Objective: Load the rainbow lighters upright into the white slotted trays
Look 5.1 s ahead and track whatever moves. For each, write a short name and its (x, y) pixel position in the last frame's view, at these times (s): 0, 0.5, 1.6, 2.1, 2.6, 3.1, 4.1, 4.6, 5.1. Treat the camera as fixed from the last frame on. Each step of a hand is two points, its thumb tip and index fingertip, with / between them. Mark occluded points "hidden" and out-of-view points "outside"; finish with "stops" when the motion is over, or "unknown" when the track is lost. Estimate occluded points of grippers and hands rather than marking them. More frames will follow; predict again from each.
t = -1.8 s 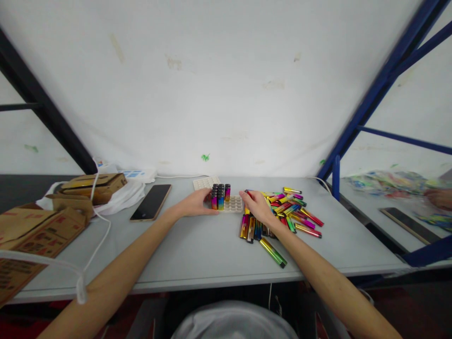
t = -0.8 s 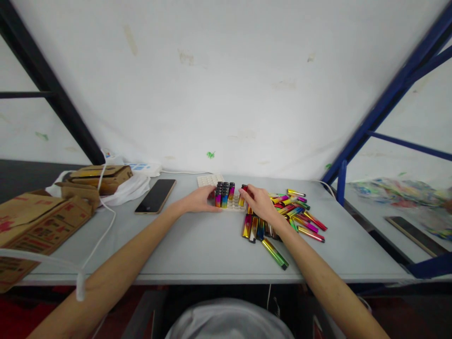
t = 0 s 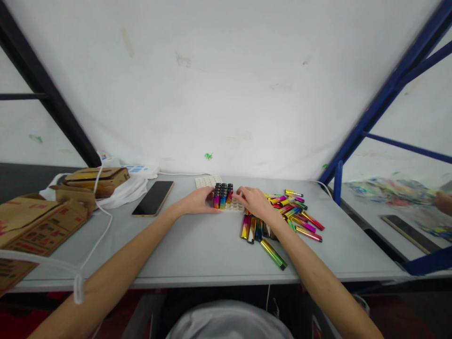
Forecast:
silver and gold lighter: hidden (271, 196) (262, 193) (256, 197) (251, 199) (252, 196) (249, 196) (245, 195) (234, 201)
right hand: (234, 195)/(238, 196) (266, 195)/(263, 197) (261, 183)/(263, 188) (252, 184)/(252, 196) (247, 190)/(242, 194) (247, 189)/(255, 201) (246, 195)/(254, 204) (240, 193)/(247, 202) (233, 199)/(237, 206)

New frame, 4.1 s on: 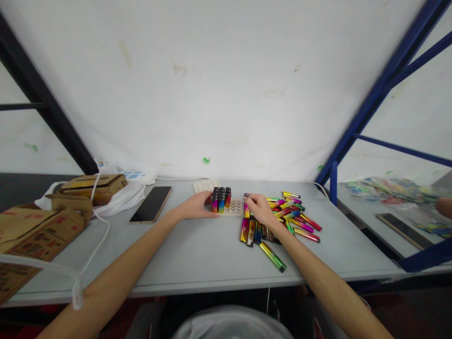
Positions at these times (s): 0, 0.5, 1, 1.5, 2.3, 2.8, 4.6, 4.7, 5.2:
silver and gold lighter: (247, 199) (243, 198) (232, 204) (228, 199) stops
gold metallic lighter: (291, 195) (291, 195) (291, 195) (291, 195) (288, 195) (270, 183) hidden (255, 199) (249, 200)
right hand: (244, 198)/(252, 207) (238, 197)/(245, 205) (231, 202)/(236, 209) (226, 207)/(232, 205) (291, 196)/(289, 194) (268, 183)/(266, 185) unknown

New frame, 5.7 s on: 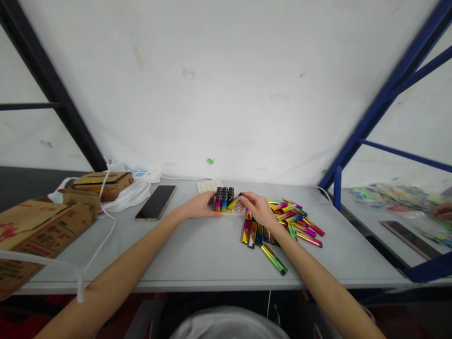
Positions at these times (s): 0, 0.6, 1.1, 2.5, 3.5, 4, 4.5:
gold metallic lighter: (235, 202) (230, 204) (231, 204) (231, 204) (227, 206) (229, 209) (230, 210)
right hand: (240, 197)/(238, 204) (230, 204)/(233, 204) (261, 194)/(258, 193) (259, 187)/(262, 198) (260, 189)/(265, 201) (257, 188)/(261, 203) (257, 187)/(251, 204)

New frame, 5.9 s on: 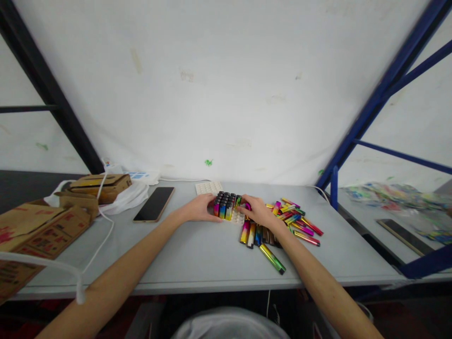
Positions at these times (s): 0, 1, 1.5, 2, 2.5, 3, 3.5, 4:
blue and gold lighter: hidden (255, 199) (259, 190) (261, 194) (261, 199) (259, 199) (258, 199) (253, 198)
right hand: (238, 207)/(238, 204) (253, 201)/(254, 200) (255, 189)/(255, 188) (254, 189)/(253, 197) (252, 194)/(259, 205) (248, 194)/(258, 206) (251, 195)/(258, 206) (247, 195)/(251, 203)

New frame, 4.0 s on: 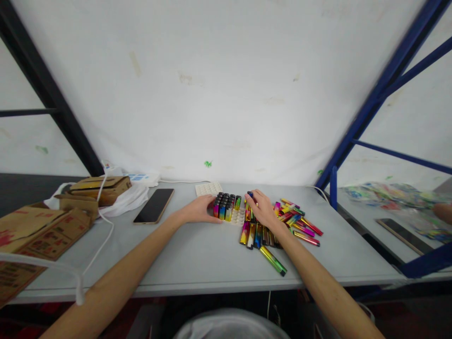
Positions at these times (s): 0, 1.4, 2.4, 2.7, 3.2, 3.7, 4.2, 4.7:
blue and gold lighter: (253, 199) (237, 205) stops
silver and gold lighter: hidden (253, 204) (257, 194) (257, 196) (257, 199) (256, 199) (251, 201) (246, 202)
right hand: (246, 195)/(251, 203) (251, 203)/(250, 199) (253, 188)/(255, 197) (253, 188)/(252, 195) (255, 191)/(261, 203) (254, 191)/(260, 204) unknown

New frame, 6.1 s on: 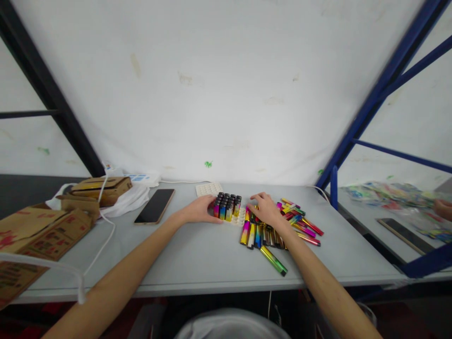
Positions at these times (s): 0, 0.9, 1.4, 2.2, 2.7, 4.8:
magenta and gold lighter: (248, 212) (252, 200) (256, 193) (260, 199) (261, 200) (238, 209)
right hand: (249, 205)/(250, 201) (250, 199)/(248, 192) (251, 191)/(249, 194) (257, 188)/(262, 204) (258, 188)/(261, 204) (252, 216)/(257, 204)

